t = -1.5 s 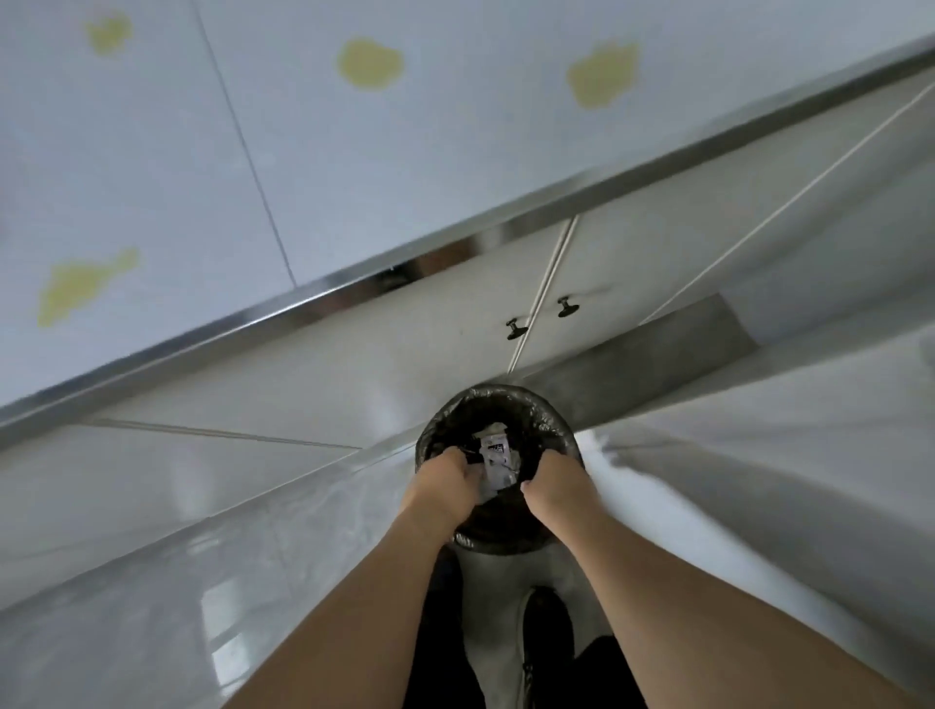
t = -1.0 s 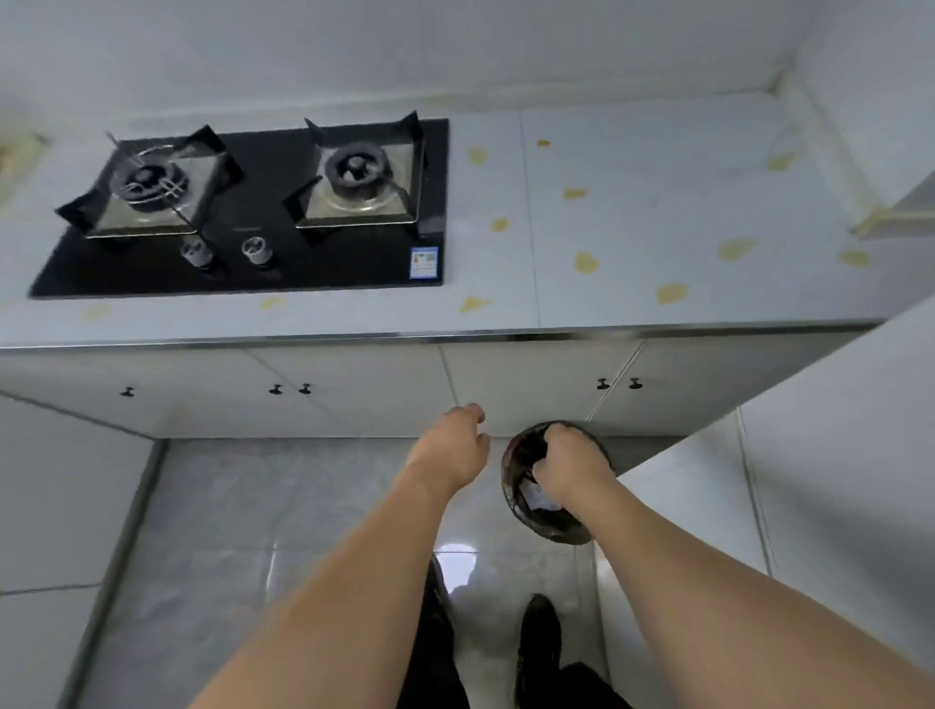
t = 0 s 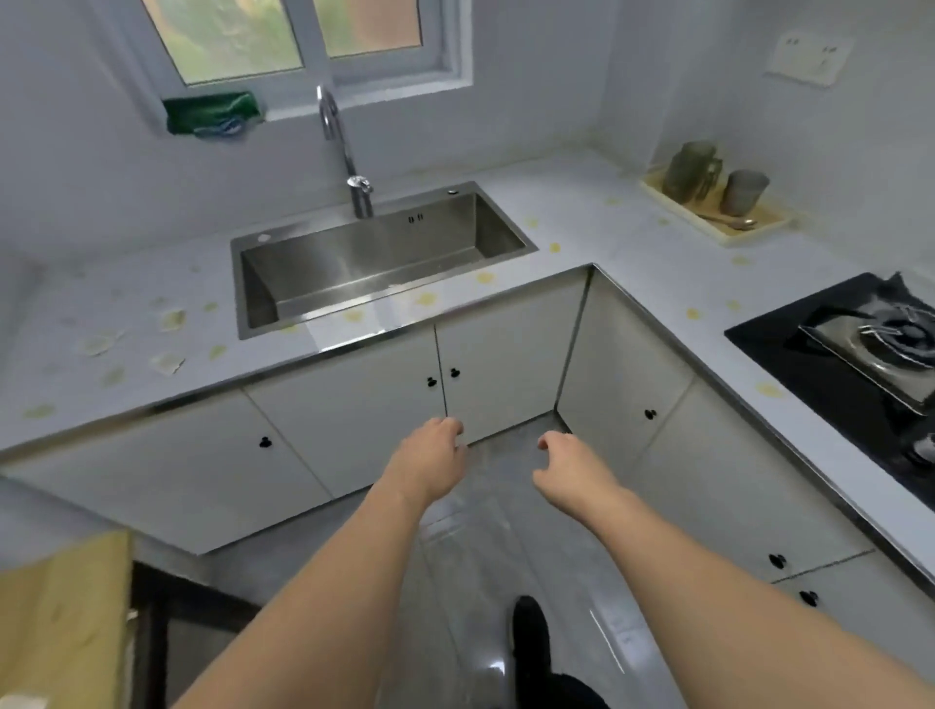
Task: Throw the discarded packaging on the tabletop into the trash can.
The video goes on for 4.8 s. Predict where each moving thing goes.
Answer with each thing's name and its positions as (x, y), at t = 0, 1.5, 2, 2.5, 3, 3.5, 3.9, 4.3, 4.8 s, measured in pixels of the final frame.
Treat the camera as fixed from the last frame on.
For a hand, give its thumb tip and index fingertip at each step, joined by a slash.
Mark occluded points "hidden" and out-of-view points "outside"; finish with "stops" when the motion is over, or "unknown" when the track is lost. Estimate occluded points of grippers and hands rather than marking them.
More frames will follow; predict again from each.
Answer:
small stained white wrappers: (99, 345) (54, 313) (44, 312) (66, 305) (74, 276) (207, 207) (436, 267) (649, 352) outside
small stained white wrappers: (172, 319) (57, 258) (72, 274) (85, 310) (87, 273) (212, 198) (469, 301) (679, 403) outside
left hand: (459, 441)/(458, 427) (75, 341)/(68, 343) (64, 338)/(70, 340) (96, 330)/(93, 334) (108, 312)/(112, 312) (273, 262)/(278, 262) (478, 317)/(482, 323) (649, 393)/(646, 398) outside
right hand: (543, 468)/(540, 442) (140, 310)/(144, 299) (157, 314)/(156, 318) (149, 345)/(147, 351) (172, 320)/(165, 326) (319, 272)/(319, 273) (522, 358)/(520, 354) (694, 455)/(689, 449) outside

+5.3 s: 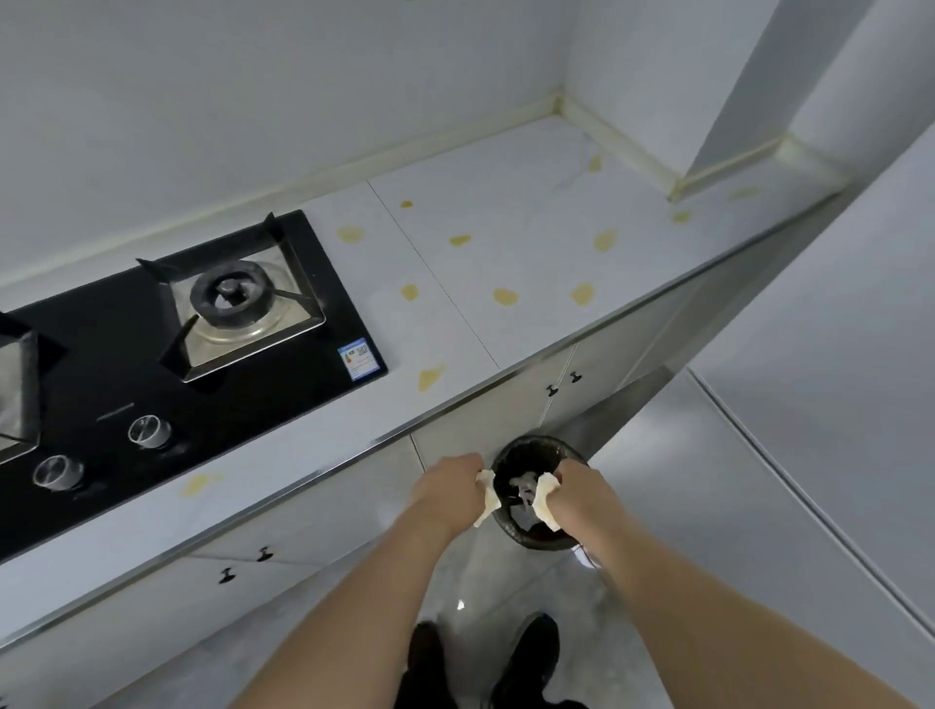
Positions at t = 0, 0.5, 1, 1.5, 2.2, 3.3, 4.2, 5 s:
small stained white wrappers: (488, 497) (535, 467) hidden hidden hidden hidden hidden hidden
small stained white wrappers: (545, 500) (563, 476) hidden hidden hidden hidden hidden hidden
left hand: (472, 479)/(479, 483) (524, 463)/(528, 461) (527, 461)/(526, 460) (417, 540)/(404, 524) outside unknown
right hand: (556, 478)/(558, 488) (572, 467)/(572, 470) (570, 477)/(571, 459) (494, 528)/(480, 505) outside unknown

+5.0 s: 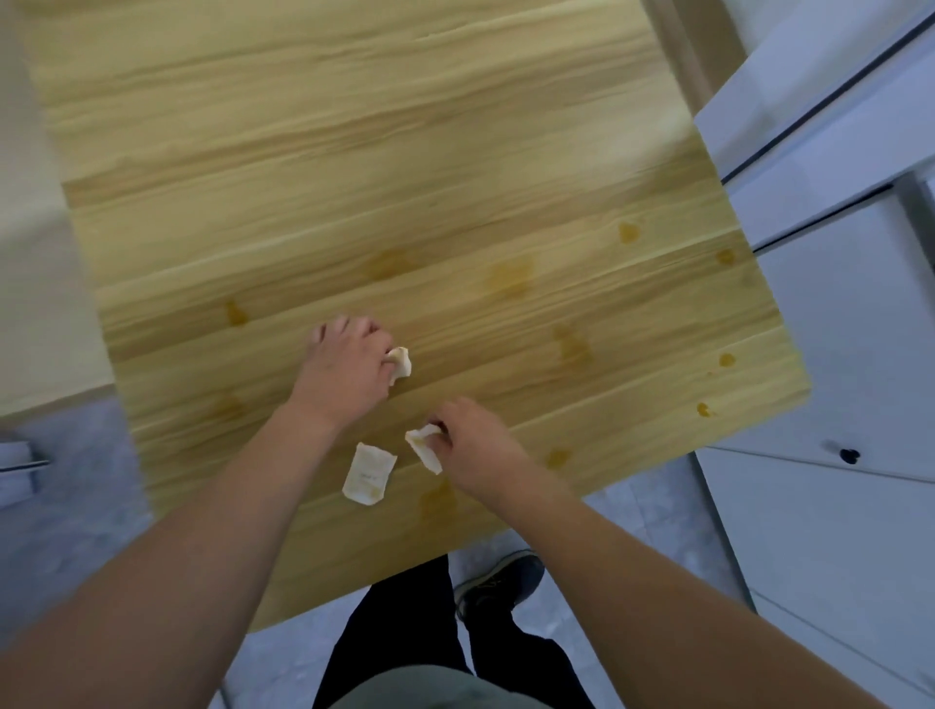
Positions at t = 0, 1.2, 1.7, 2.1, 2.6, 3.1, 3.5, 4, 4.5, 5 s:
small white paper packets: (399, 363) (441, 362) (780, 536) outside outside outside outside outside outside hidden
small white paper packets: (425, 446) (479, 438) (757, 615) outside outside outside outside outside outside hidden
left hand: (392, 353)/(390, 342) (438, 345)/(435, 334) (737, 495)/(747, 481) outside outside outside outside outside outside outside
right hand: (432, 428)/(428, 422) (494, 436)/(494, 433) (799, 653)/(784, 646) outside outside outside outside outside outside outside

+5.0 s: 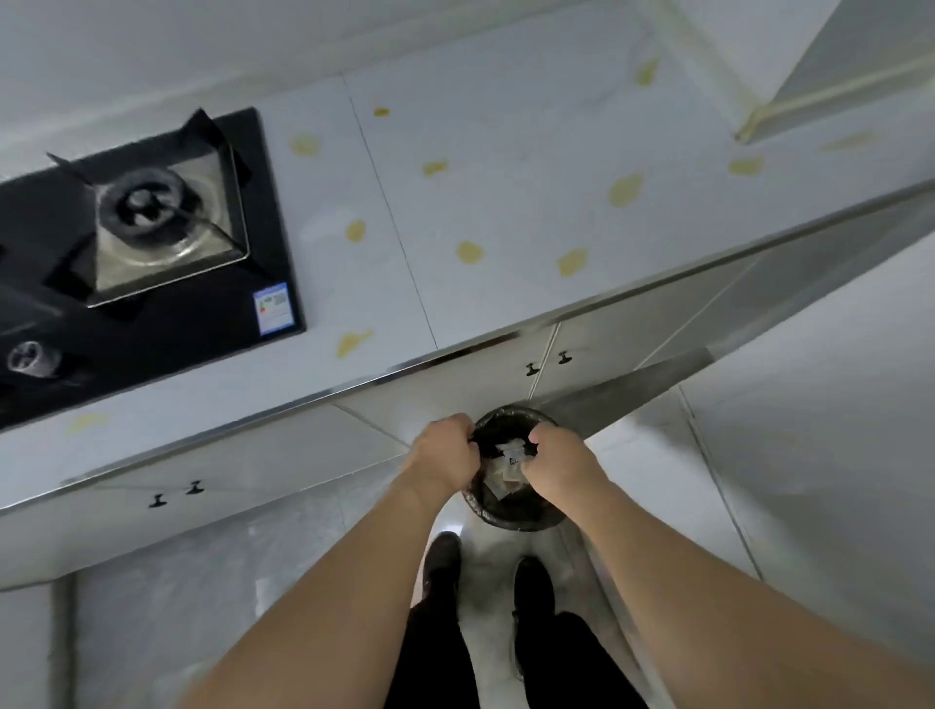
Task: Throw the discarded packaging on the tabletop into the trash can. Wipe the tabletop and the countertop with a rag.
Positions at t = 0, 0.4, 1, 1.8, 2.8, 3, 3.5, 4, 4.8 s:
left hand: (467, 438)/(469, 430) (269, 487)/(268, 458) outside outside unknown
right hand: (528, 454)/(530, 431) (361, 462)/(363, 426) outside outside unknown

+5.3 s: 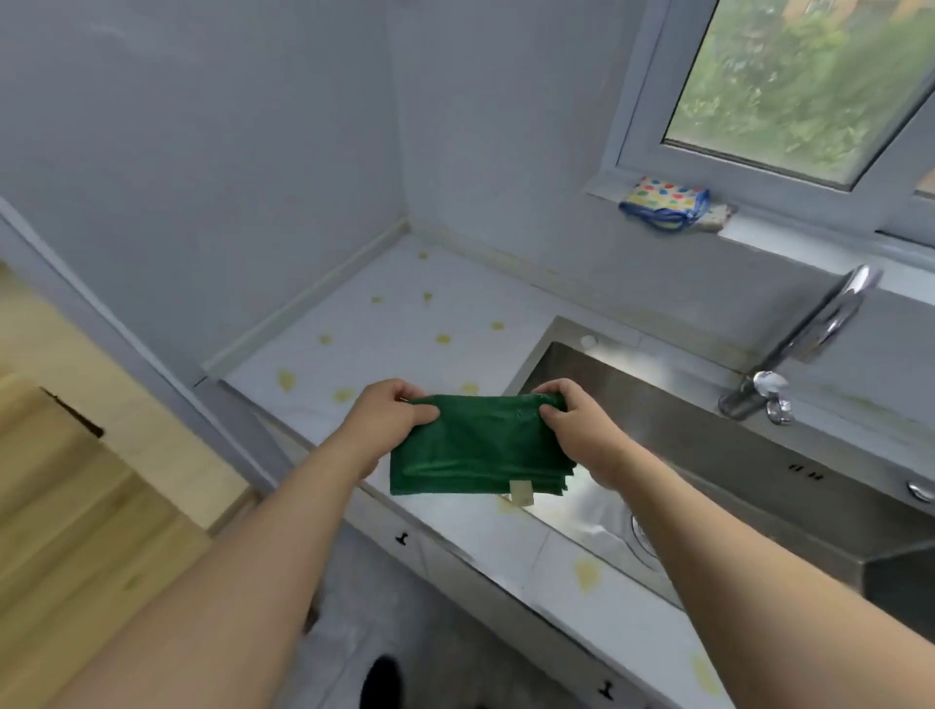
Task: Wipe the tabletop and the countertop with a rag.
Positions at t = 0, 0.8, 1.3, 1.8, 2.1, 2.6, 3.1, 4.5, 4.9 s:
folded green rag: (479, 443) (156, 599) outside (83, 587) (89, 586) (100, 525) (118, 528) (129, 538) (122, 506)
left hand: (432, 412)/(430, 406) (65, 608)/(76, 593) outside (89, 562)/(62, 528) (90, 564)/(66, 536) (105, 499)/(84, 473) (115, 502)/(88, 480) outside outside
right hand: (547, 401)/(533, 394) (193, 540)/(197, 522) (120, 491)/(117, 485) (169, 565)/(162, 507) (170, 558)/(164, 511) (169, 570)/(165, 497) (171, 568)/(166, 501) (80, 530)/(86, 493) (69, 500)/(73, 468)

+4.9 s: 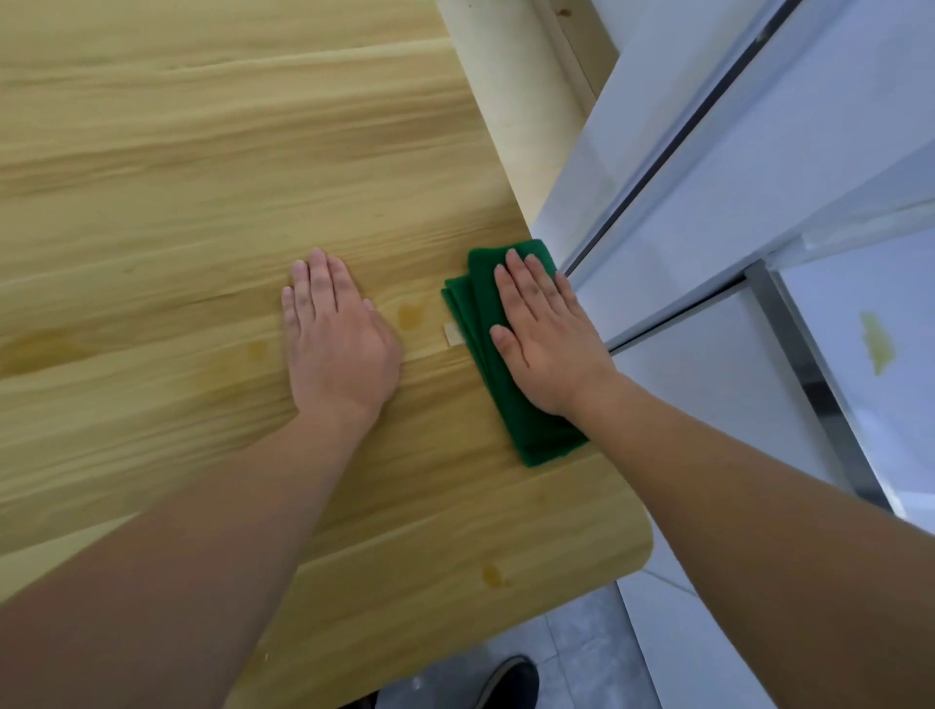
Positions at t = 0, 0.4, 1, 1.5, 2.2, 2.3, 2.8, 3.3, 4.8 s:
folded green rag: (516, 352) (560, 513) (510, 368) (512, 368) (441, 330) (428, 379) (393, 348) (425, 419) (437, 427)
left hand: (359, 303)/(322, 258) (361, 308)/(324, 262) (357, 305)/(323, 259) (188, 360)/(150, 316) (160, 383)/(120, 342) (161, 383)/(119, 343) (158, 382)/(118, 339) (184, 439)/(143, 394) (185, 431)/(140, 384)
right hand: (499, 320)/(505, 265) (546, 486)/(556, 421) (492, 331)/(506, 274) (488, 333)/(504, 276) (417, 300)/(433, 244) (406, 348)/(423, 288) (368, 314)/(386, 257) (397, 387)/(415, 324) (416, 393)/(436, 331)

